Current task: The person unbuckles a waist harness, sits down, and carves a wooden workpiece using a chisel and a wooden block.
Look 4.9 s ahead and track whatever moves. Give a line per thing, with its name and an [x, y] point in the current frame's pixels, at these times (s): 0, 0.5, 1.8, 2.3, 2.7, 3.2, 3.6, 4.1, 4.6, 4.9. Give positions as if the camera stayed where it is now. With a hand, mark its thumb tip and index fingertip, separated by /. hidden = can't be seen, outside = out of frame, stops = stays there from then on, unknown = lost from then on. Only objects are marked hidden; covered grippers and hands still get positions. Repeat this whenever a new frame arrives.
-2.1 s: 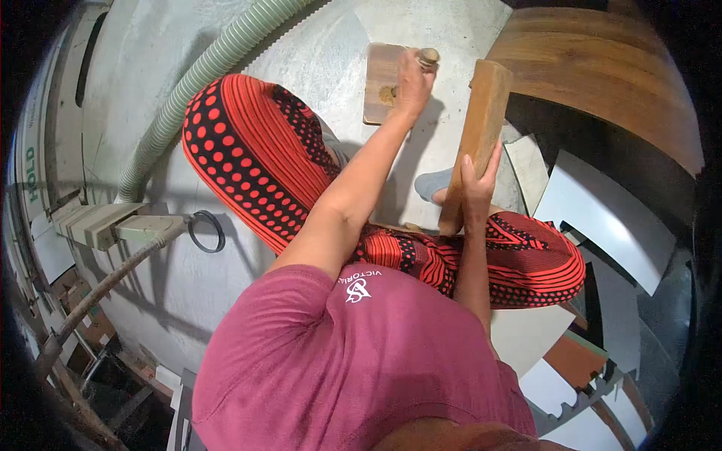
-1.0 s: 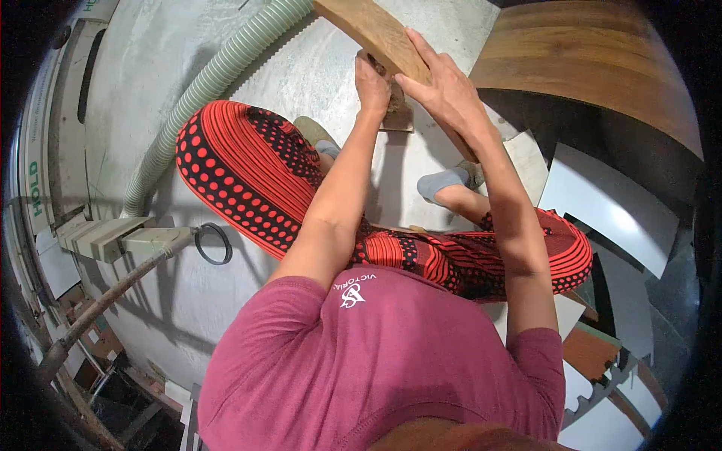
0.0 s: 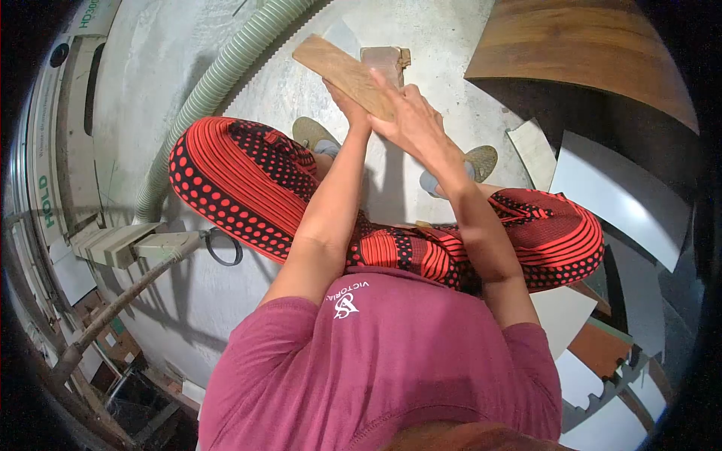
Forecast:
wood-handled chisel: [344, 79] [344, 82] [428, 106] [427, 103] [425, 100] [422, 101] [414, 94] [367, 70] [352, 78] [357, 71]
long wooden striking block: [367, 92] [422, 82] [492, 154] [489, 156] [488, 158] [473, 150] [467, 156] [463, 151] [454, 156] [436, 156]
left hand: [342, 76]/[338, 71] [350, 71]/[329, 72] [458, 121]/[456, 101] [457, 113]/[455, 94] [452, 111]/[451, 92] [453, 113]/[449, 95] [442, 101]/[437, 83] [376, 60]/[353, 52] [361, 60]/[333, 68] [372, 56]/[343, 61]
right hand: [371, 120]/[373, 68] [417, 100]/[436, 61] [495, 159]/[511, 142] [491, 160]/[508, 145] [486, 162]/[506, 144] [461, 154]/[480, 142] [468, 156]/[478, 147] [462, 154]/[480, 143] [457, 157]/[478, 142] [435, 173]/[462, 143]

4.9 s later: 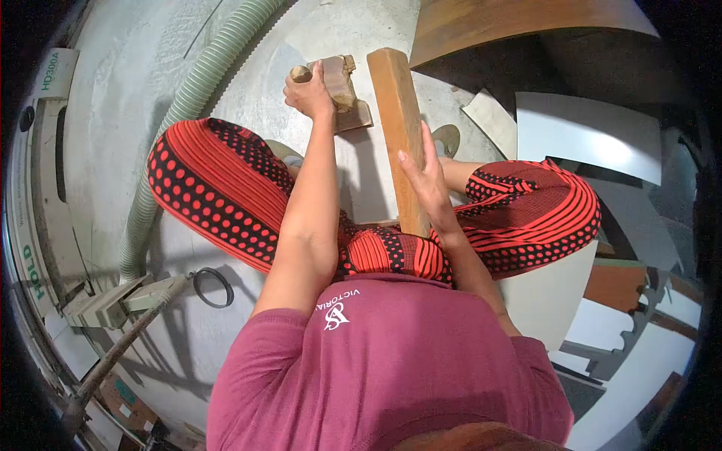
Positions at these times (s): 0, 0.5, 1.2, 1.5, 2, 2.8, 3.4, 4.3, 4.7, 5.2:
wood-handled chisel: [311, 82] [311, 95] [328, 119] [328, 118] [331, 115] [320, 105] [323, 104] [319, 117] [328, 111] [330, 111]
long wooden striking block: [403, 140] [428, 142] [348, 144] [345, 136] [348, 131] [447, 106] [356, 122] [341, 138] [346, 125] [350, 134]
left hand: [322, 65]/[296, 76] [318, 83]/[299, 87] [327, 122]/[324, 121] [318, 128]/[320, 125] [315, 126]/[317, 123] [321, 99]/[318, 102] [321, 119]/[322, 118] [300, 142]/[317, 139] [313, 121]/[330, 119] [315, 121]/[331, 120]
right hand: [406, 155]/[425, 123] [428, 143]/[443, 124] [359, 163]/[335, 118] [359, 158]/[336, 113] [352, 155]/[329, 111] [447, 113]/[461, 91] [349, 142]/[328, 92] [339, 165]/[323, 113] [333, 145]/[310, 105] [342, 151]/[325, 110]

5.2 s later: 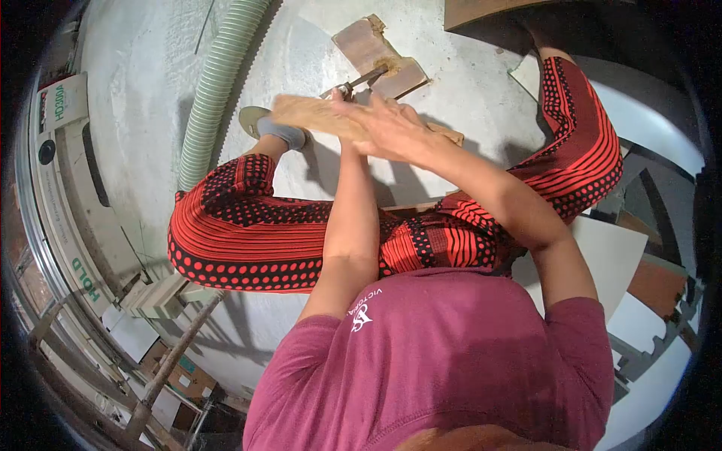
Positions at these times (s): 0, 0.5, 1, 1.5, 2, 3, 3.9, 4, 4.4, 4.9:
wood-handled chisel: [350, 86] [349, 60] [440, 54] [433, 62] [429, 57] [418, 58] [420, 55] [414, 58] [352, 23] [317, 59]
long wooden striking block: [364, 124] [490, 83] [498, 86] [508, 81] [498, 105] [492, 121] [511, 104] [473, 112] [493, 110] [479, 110]
left hand: [335, 99]/[352, 95] [360, 58]/[347, 53] [466, 62]/[460, 43] [460, 69]/[456, 52] [450, 65]/[451, 51] [441, 62]/[439, 44] [440, 59]/[439, 45] [438, 58]/[438, 45] [371, 28]/[352, 21] [316, 48]/[297, 56]
right hand: [359, 144]/[333, 103] [489, 95]/[498, 61] [500, 87]/[508, 67] [507, 91]/[527, 65] [496, 115]/[515, 86] [501, 117]/[496, 105] [502, 108]/[519, 91] [490, 112]/[507, 92] [498, 109]/[502, 94] [484, 108]/[491, 93]

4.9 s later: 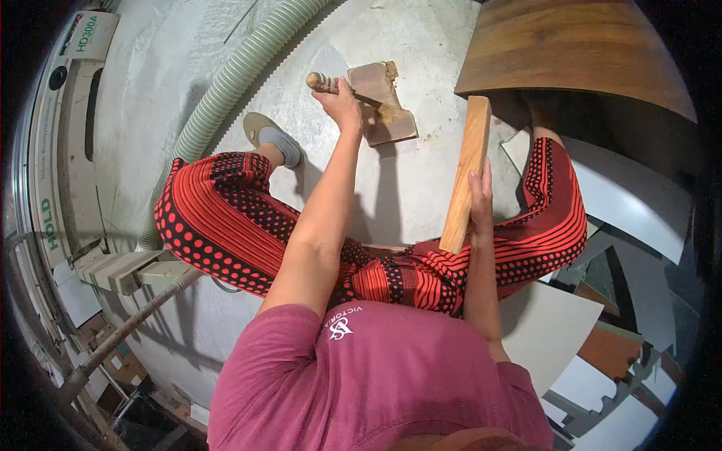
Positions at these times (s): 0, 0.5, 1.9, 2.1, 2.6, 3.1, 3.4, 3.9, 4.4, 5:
wood-handled chisel: [340, 90] [356, 78] [330, 108] [338, 109] [342, 111] [353, 110] [353, 112] [353, 119] [329, 113] [430, 102]
long wooden striking block: [468, 174] [401, 79] [398, 116] [337, 156] [318, 165] [358, 139] [356, 142] [347, 149] [406, 146] [485, 155]
left hand: [342, 80]/[323, 82] [363, 72]/[342, 69] [332, 98]/[316, 102] [331, 101]/[318, 104] [336, 108]/[318, 110] [358, 94]/[343, 93] [351, 106]/[339, 101] [342, 129]/[344, 120] [333, 104]/[323, 103] [458, 109]/[438, 85]
right hand: [473, 173]/[482, 160] [405, 103]/[410, 55] [402, 150]/[415, 93] [348, 194]/[345, 125] [323, 199]/[308, 140] [341, 171]/[338, 117] [347, 168]/[346, 119] [344, 173]/[344, 127] [404, 170]/[418, 126] [484, 165]/[501, 142]

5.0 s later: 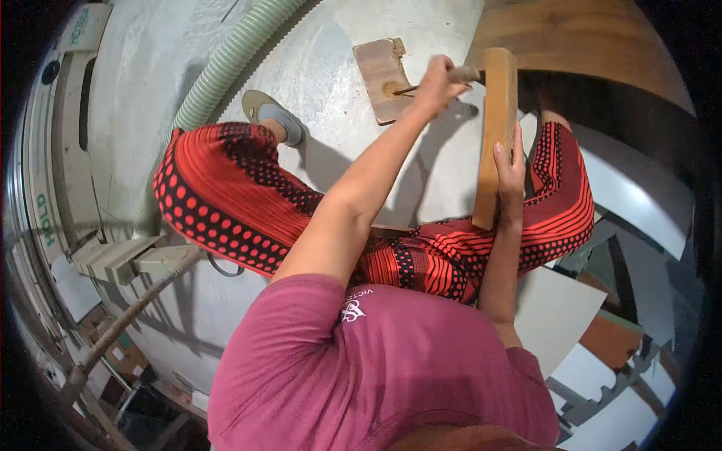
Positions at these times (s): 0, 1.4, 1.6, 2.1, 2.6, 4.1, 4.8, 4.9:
wood-handled chisel: [440, 80] [432, 96] [434, 99] [428, 97] [431, 89] [350, 54] [350, 83] [341, 82]
long wooden striking block: [496, 136] [479, 147] [487, 152] [474, 153] [489, 158] [473, 139] [344, 110] [329, 117]
left hand: [469, 88]/[449, 63] [466, 108]/[461, 89] [463, 111]/[460, 95] [458, 112]/[456, 97] [459, 102]/[462, 86] [357, 40]/[334, 38] [360, 63]/[338, 65] [365, 68]/[343, 70]
right hand: [497, 146]/[512, 124] [482, 152]/[507, 134] [487, 154]/[504, 139] [486, 154]/[504, 140] [496, 157]/[505, 145] [473, 145]/[491, 128] [325, 133]/[312, 83] [323, 138]/[308, 89]

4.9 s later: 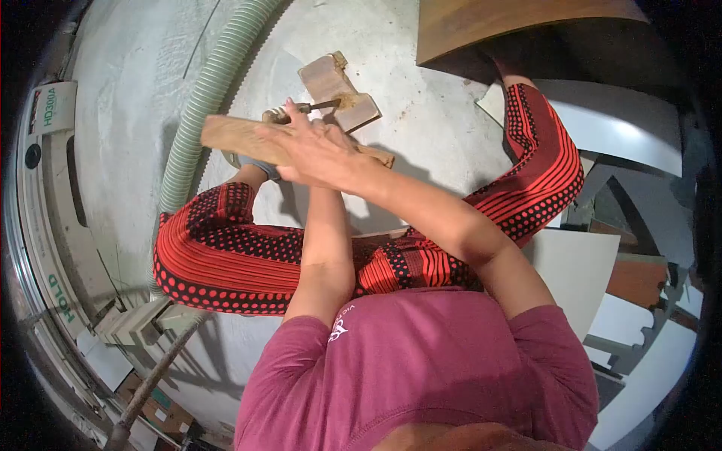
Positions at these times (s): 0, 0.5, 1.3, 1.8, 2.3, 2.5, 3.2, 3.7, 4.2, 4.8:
wood-handled chisel: [300, 109] [312, 114] [330, 111] [309, 97] [383, 66] [385, 81] [385, 87] [311, 69] [304, 80] [313, 88]
long wooden striking block: [293, 145] [308, 142] [312, 142] [437, 110] [458, 111] [458, 115] [442, 129] [448, 124] [430, 110] [289, 60]
left hand: [317, 90]/[300, 97] [310, 97]/[298, 104] [298, 109]/[295, 115] [292, 90]/[282, 95] [403, 62]/[382, 51] [412, 80]/[399, 62] [411, 87]/[405, 72] [313, 57]/[290, 62] [307, 66]/[286, 75] [308, 76]/[283, 80]
right hand: [293, 166]/[267, 125] [297, 161]/[280, 122] [301, 161]/[281, 133] [438, 123]/[449, 88] [461, 124]/[471, 95] [455, 132]/[472, 101] [440, 139]/[461, 113] [445, 134]/[467, 111] [426, 122]/[447, 90] [287, 92]/[273, 70]

